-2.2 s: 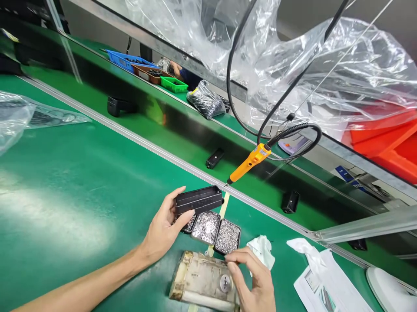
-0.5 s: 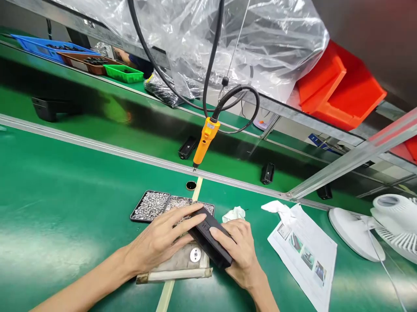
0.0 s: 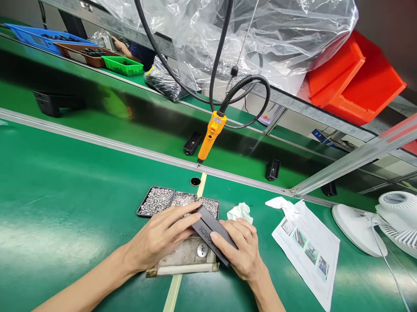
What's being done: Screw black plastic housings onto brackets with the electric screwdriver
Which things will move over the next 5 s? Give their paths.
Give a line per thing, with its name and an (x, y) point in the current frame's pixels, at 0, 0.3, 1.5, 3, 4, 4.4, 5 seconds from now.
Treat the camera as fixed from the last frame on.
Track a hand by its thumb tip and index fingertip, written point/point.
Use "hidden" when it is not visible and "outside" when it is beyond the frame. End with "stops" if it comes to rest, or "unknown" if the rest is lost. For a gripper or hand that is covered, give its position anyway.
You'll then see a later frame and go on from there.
black plastic housing: (212, 234) (213, 235) (205, 254) (204, 250) (203, 250) (210, 242) (230, 220)
worn beige holding fixture: (184, 258) (184, 258) (169, 261) (174, 262) (178, 262) (183, 257) (188, 255)
left hand: (188, 224)/(201, 215) (187, 226)/(201, 217) (183, 265)/(191, 235) (185, 267)/(192, 230) (187, 267)/(196, 229) (170, 276)/(190, 215) (202, 243)/(207, 248)
right hand: (229, 242)/(212, 235) (229, 244)/(213, 237) (220, 268)/(221, 233) (217, 272)/(217, 232) (208, 273)/(213, 233) (221, 262)/(220, 229) (239, 228)/(239, 216)

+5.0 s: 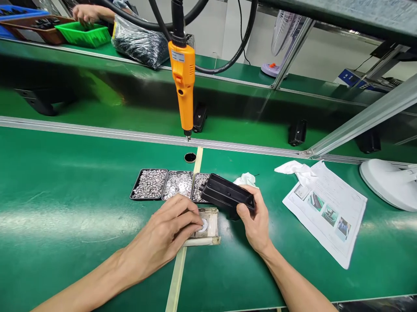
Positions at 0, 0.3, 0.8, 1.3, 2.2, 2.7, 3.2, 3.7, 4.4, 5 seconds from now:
black plastic housing: (228, 195) (228, 194) (226, 204) (200, 230) (201, 228) (202, 227) (203, 226) stops
worn beige holding fixture: (194, 229) (194, 229) (194, 229) (178, 235) (181, 234) (185, 232) stops
left hand: (197, 222)/(204, 226) (198, 224)/(203, 228) (168, 209)/(177, 205) (185, 248)/(186, 213) (188, 246)/(187, 207) (172, 190)/(176, 192) (187, 186)/(190, 189) (188, 184)/(188, 190) (189, 188)/(188, 187) (188, 189)/(189, 190)
right hand: (239, 202)/(239, 189) (240, 201)/(239, 189) (238, 215)/(237, 193) (209, 252)/(211, 214) (211, 247)/(211, 210) (210, 256)/(216, 206) (210, 246)/(215, 204) (211, 244)/(215, 204) stops

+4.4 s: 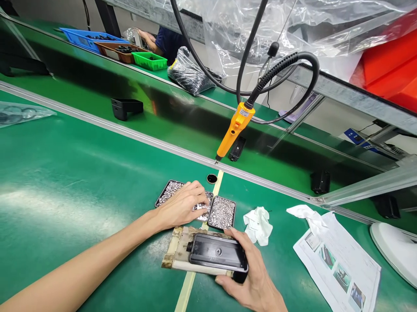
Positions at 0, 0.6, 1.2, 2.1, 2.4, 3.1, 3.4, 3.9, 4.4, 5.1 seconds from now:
left hand: (207, 209)/(206, 208) (206, 209)/(206, 210) (204, 209)/(206, 210) (199, 202)/(199, 206) (197, 197)/(198, 204) (201, 198)/(200, 204) (200, 196)/(197, 203) (216, 248)/(210, 259) (202, 267)/(215, 253) (204, 296)/(222, 253)
right hand: (221, 277)/(233, 232) (221, 276)/(233, 233) (221, 275)/(233, 233) (225, 274)/(237, 231) (225, 273)/(237, 231) (223, 275)/(234, 232) (222, 274)/(234, 231) (219, 279)/(239, 229) (218, 286)/(243, 228) (219, 282)/(241, 228)

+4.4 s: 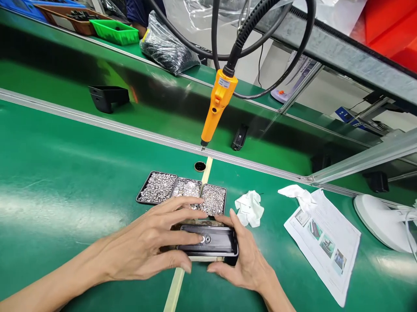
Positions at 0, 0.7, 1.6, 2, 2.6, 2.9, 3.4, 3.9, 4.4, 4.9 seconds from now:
orange electric screwdriver: (218, 106) (218, 106) (218, 106) (218, 106) (218, 106) (217, 114) (250, 148) (243, 156) (222, 157) (218, 161)
left hand: (189, 258)/(203, 242) (193, 285)/(211, 241) (160, 180)/(162, 182) (157, 187)/(163, 189) (162, 183)/(166, 193) (160, 177)/(166, 189) (179, 196)/(190, 199) (185, 206)/(190, 197) (183, 207)/(187, 196) (186, 211)/(187, 194)
right hand: (210, 272)/(232, 214) (210, 267)/(230, 214) (214, 266)/(232, 214) (237, 270)/(234, 210) (222, 151)/(229, 136) (204, 118)/(219, 105) (234, 137)/(237, 132) (229, 143)/(216, 147) (212, 147)/(200, 149) (200, 155)/(193, 154)

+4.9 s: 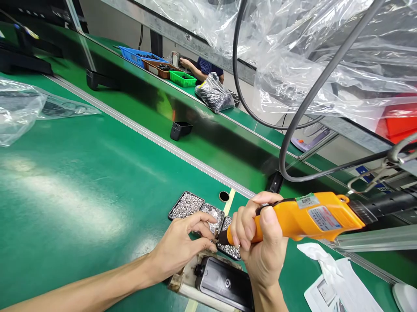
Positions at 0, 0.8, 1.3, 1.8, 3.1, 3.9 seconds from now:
black plastic housing: (227, 284) (228, 283) (231, 274) (235, 273) (233, 279) (229, 280)
orange electric screwdriver: (293, 219) (276, 179) (257, 169) (253, 168) stops
worn beige holding fixture: (199, 283) (210, 264) (230, 266) (232, 267) (232, 269) (234, 270)
left hand: (211, 242)/(215, 224) (223, 264)/(221, 239) (223, 287)/(234, 266) (220, 285)/(237, 265) (222, 283)/(232, 264) (220, 289)/(233, 267)
right hand: (265, 204)/(259, 202) (265, 167)/(264, 170) (247, 161)/(248, 165) stops

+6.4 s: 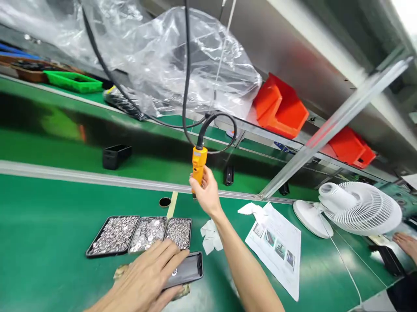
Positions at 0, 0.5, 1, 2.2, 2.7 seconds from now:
black plastic housing: (182, 270) (146, 226) (147, 225) (145, 227) (142, 225)
orange electric screwdriver: (198, 168) (167, 155) stops
crumpled white wiping cloth: (210, 237) (210, 232) (135, 233) (139, 233) (124, 245)
small silver washer: (175, 271) (149, 221) hidden hidden hidden
left hand: (182, 286)/(192, 256) (142, 217)/(152, 216) (140, 214)/(153, 216) (138, 212)/(153, 212) (135, 213)/(147, 219)
right hand: (192, 177)/(198, 164) (216, 230)/(210, 231) (149, 235)/(135, 228) (157, 218)/(158, 211) (144, 234)/(130, 238)

